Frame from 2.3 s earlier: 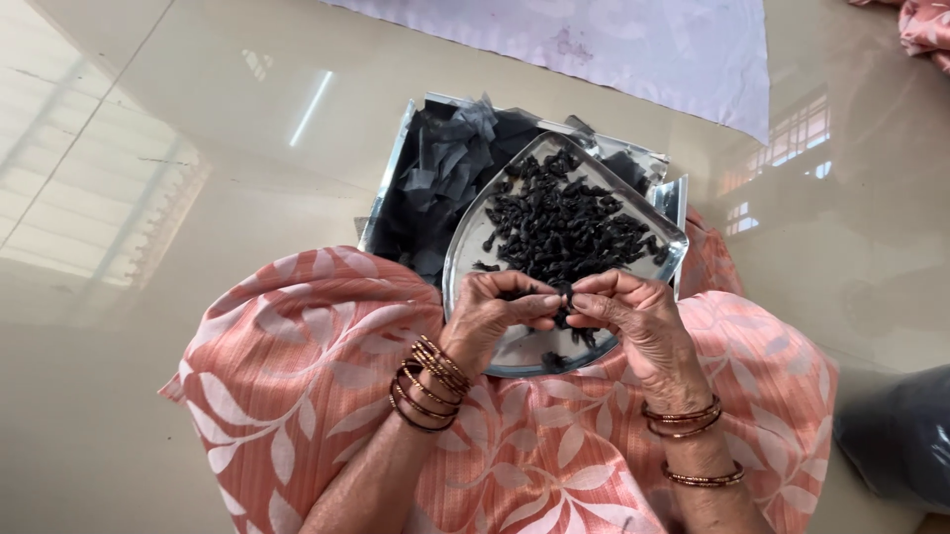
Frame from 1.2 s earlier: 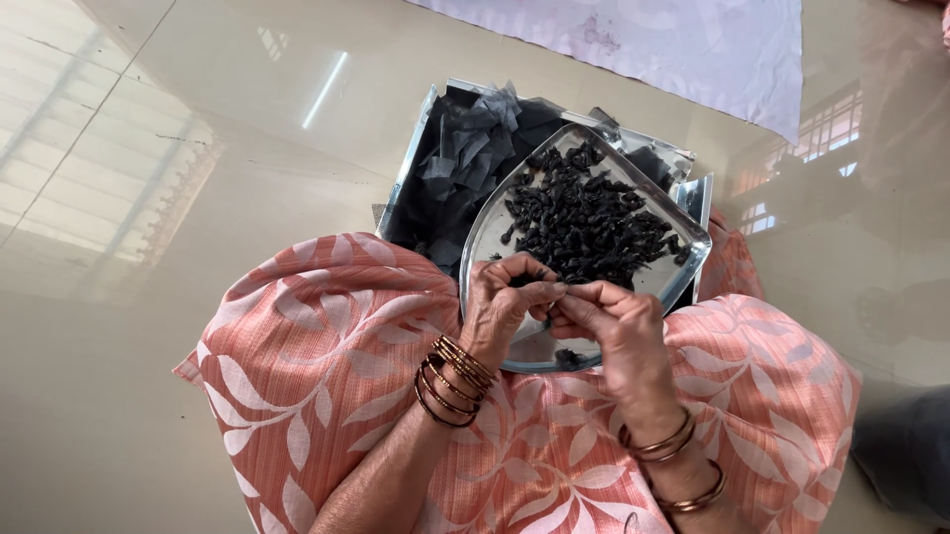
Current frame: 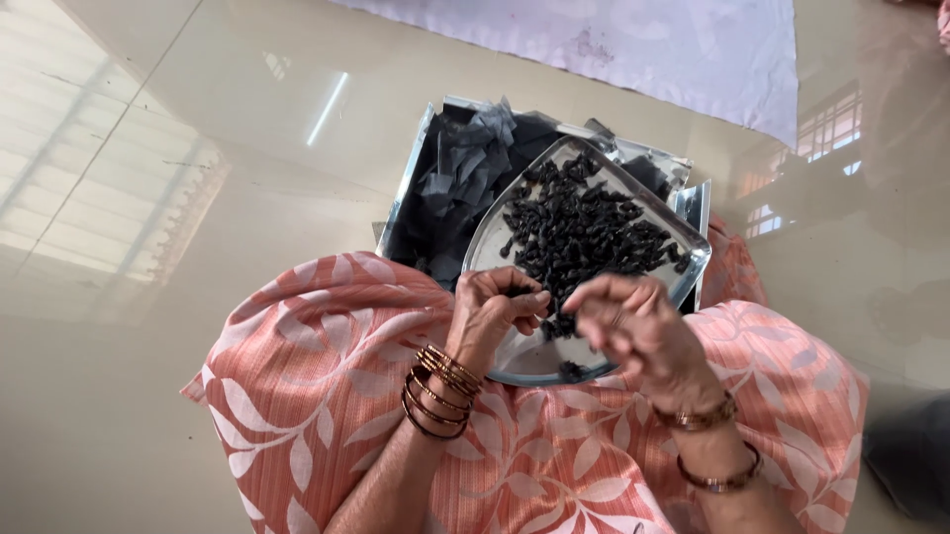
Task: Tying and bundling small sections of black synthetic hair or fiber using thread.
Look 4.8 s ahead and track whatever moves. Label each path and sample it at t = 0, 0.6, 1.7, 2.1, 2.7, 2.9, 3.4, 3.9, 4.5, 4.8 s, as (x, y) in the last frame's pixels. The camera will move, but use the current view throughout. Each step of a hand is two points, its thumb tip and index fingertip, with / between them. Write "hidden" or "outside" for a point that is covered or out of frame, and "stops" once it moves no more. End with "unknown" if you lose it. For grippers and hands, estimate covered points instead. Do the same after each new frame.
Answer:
black fiber bundle tied with thread: (525, 297) (563, 335) (566, 340) (564, 323) (534, 304) (543, 310) (531, 304) (507, 292) (536, 310) (538, 315)
left hand: (549, 294)/(545, 297) (577, 346)/(577, 341) (572, 344)/(573, 339) (562, 325)/(567, 320) (537, 302)/(536, 298) (551, 309)/(546, 305) (550, 307)/(545, 303) (532, 298)/(527, 292) (547, 312)/(543, 306) (553, 324)/(551, 309)
right hand: (583, 312)/(567, 317) (593, 309)/(581, 316) (582, 371)/(572, 323) (595, 359)/(587, 333) (732, 316)/(730, 306) (673, 316)/(682, 297) (653, 286)/(619, 292) (622, 288)/(601, 289) (582, 343)/(544, 291) (595, 340)/(558, 304)

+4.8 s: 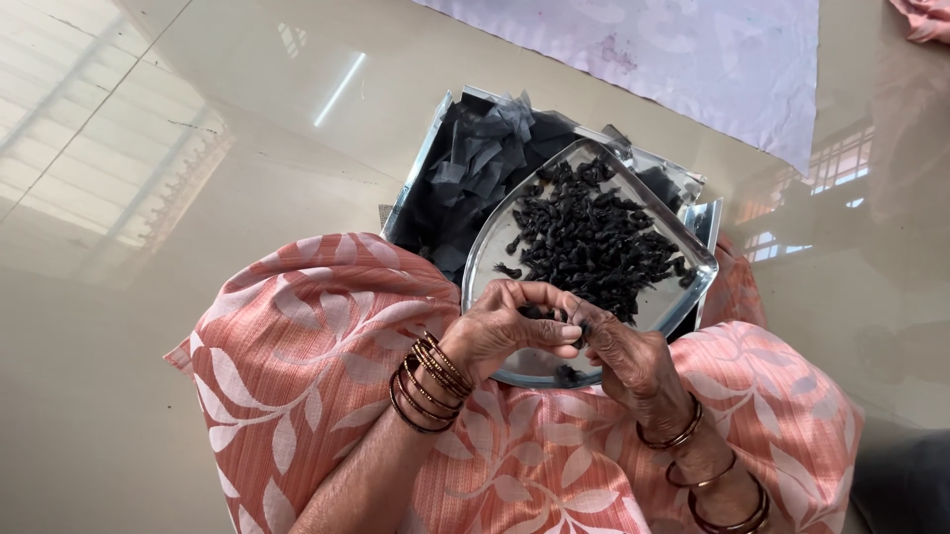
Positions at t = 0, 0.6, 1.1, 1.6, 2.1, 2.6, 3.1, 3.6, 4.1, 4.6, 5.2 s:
black fiber bundle tied with thread: (555, 319) (559, 305) (569, 334) (540, 300) (542, 304) (544, 309) (559, 317) (556, 314) stops
small black fiber tuft: hidden hidden hidden hidden (629, 288) (625, 312) (590, 328) hidden hidden hidden hidden
left hand: (571, 330)/(569, 315) (567, 307)/(572, 303) (586, 337)/(585, 336) (558, 302)/(560, 307) (565, 310)/(563, 308) (570, 322)/(559, 318) (583, 328)/(580, 323) (578, 318)/(579, 314) (582, 302)/(575, 305) (575, 299)/(568, 303) (585, 309)/(577, 311)
right hand: (608, 351)/(578, 311) (637, 339)/(632, 318) (711, 317)/(700, 337) (772, 295)/(768, 294) (631, 285)/(629, 277) (640, 301)/(631, 301) (598, 321)/(602, 314) (592, 329)/(591, 319) (584, 324)/(596, 305) (576, 323)/(585, 304) (595, 318)/(585, 313)

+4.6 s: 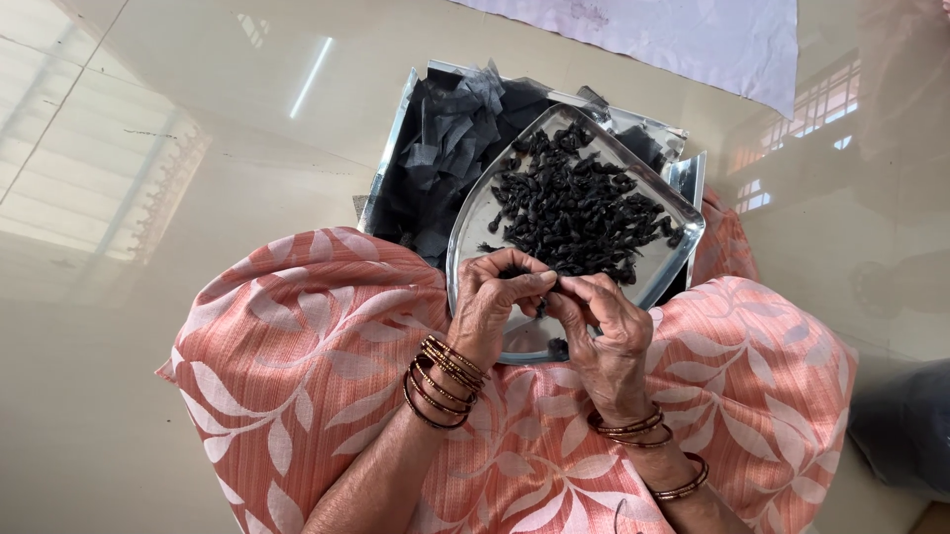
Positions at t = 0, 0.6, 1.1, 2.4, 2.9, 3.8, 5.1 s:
black fiber bundle tied with thread: (528, 279) (532, 284) (525, 278) (535, 295) (551, 302) (554, 280) (550, 295)
left hand: (551, 274)/(545, 278) (562, 283)/(556, 286) (556, 279)/(551, 286) (562, 294)/(558, 292) (574, 312)/(583, 298) (566, 279)/(566, 276) (567, 305)/(564, 292)
right hand: (554, 298)/(561, 278) (574, 291)/(565, 287) (594, 295)/(582, 302) (610, 298)/(601, 261) (612, 325)/(576, 290) (620, 279)/(611, 269) (600, 349)/(570, 279)

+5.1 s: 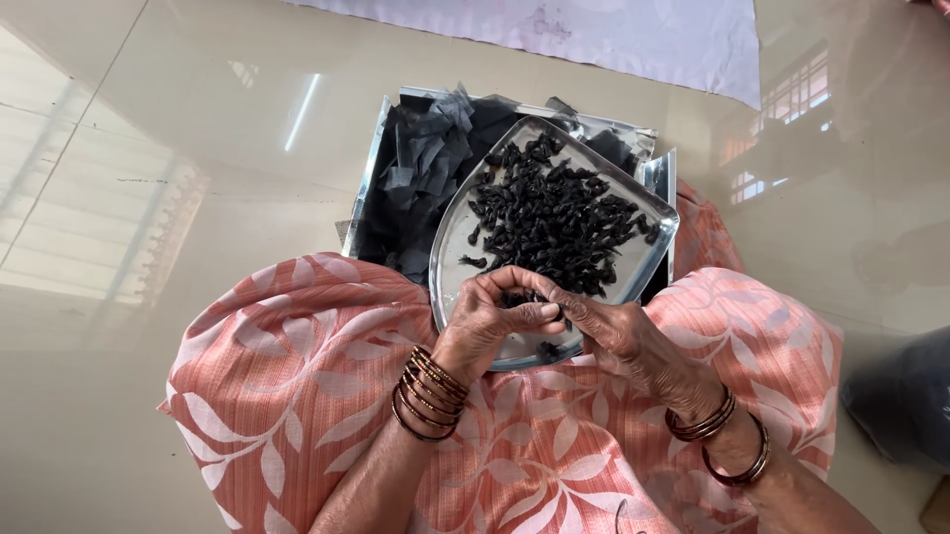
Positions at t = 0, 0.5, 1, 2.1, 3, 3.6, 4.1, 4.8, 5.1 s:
black fiber bundle tied with thread: (531, 301) (529, 299) (511, 274) (476, 278) (497, 285) (508, 286) (500, 277) (448, 256) (458, 271)
small black fiber tuft: hidden hidden hidden hidden (610, 246) (541, 281) hidden hidden hidden
left hand: (548, 310)/(544, 297) (554, 321)/(556, 310) (523, 276)/(525, 272) (481, 270)/(482, 277) (517, 285)/(509, 284) (532, 286)/(529, 280) (522, 278)/(519, 279) (466, 258)/(460, 258) (489, 274)/(482, 276)
right hand: (587, 351)/(549, 284) (568, 359)/(544, 304) (620, 299)/(608, 280) (706, 277)/(688, 286) (614, 253)/(607, 247) (563, 274)/(556, 272) (535, 300)/(516, 278) (498, 302)/(477, 300) (541, 268)/(527, 285)

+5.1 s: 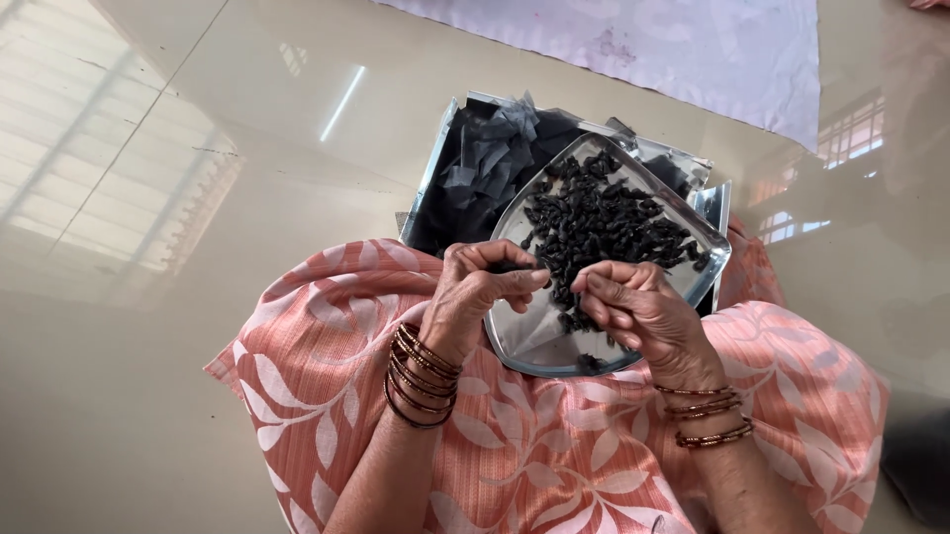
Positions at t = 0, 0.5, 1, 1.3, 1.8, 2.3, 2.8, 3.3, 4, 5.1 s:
black fiber bundle tied with thread: (514, 270) (529, 283) (571, 327) (571, 321) (569, 324) (566, 321) (548, 287) (565, 322) (570, 312) (574, 302)
left hand: (545, 276)/(536, 277) (553, 291)/(547, 289) (586, 338)/(583, 333) (588, 327)/(585, 323) (584, 330)/(580, 323) (588, 335)/(591, 330) (561, 290)/(559, 284) (584, 327)/(580, 321) (591, 316)/(586, 310) (583, 302)/(583, 297)
right hand: (593, 275)/(576, 291) (589, 307)/(582, 326) (591, 307)/(583, 320) (665, 299)/(651, 293) (617, 362)/(596, 304) (622, 381)/(604, 323) (646, 354)/(627, 342) (693, 300)/(678, 305) (643, 317)/(632, 255) (633, 326)/(628, 305)

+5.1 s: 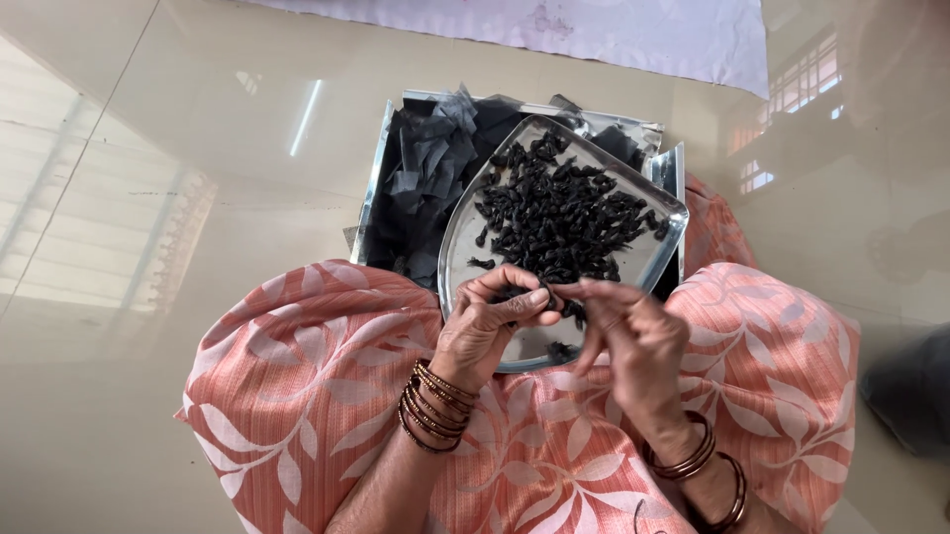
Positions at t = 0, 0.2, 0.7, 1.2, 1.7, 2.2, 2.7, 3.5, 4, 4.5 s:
black fiber bundle tied with thread: (528, 295) (492, 281) (498, 288) (514, 306) (517, 297) (518, 295) (514, 286) (510, 293) (504, 291) (494, 296)
small black fiber tuft: hidden hidden hidden (610, 266) (556, 288) (556, 292) hidden hidden hidden hidden
left hand: (537, 294)/(537, 289) (516, 284)/(510, 279) (503, 284)/(505, 286) (524, 290)/(534, 289) (541, 297)/(538, 295) (542, 294)/(540, 287) (539, 287)/(536, 286) (540, 291)/(535, 292) (533, 292)/(525, 296) (524, 292)/(518, 296)
right hand: (592, 311)/(583, 292) (676, 279)/(686, 284) (710, 275)/(696, 267) (614, 269)/(620, 266) (588, 280)/(580, 277) (577, 285)/(570, 279) (565, 293)/(554, 285) (564, 298)/(554, 294) (543, 324)/(530, 312) (569, 297)/(554, 301)

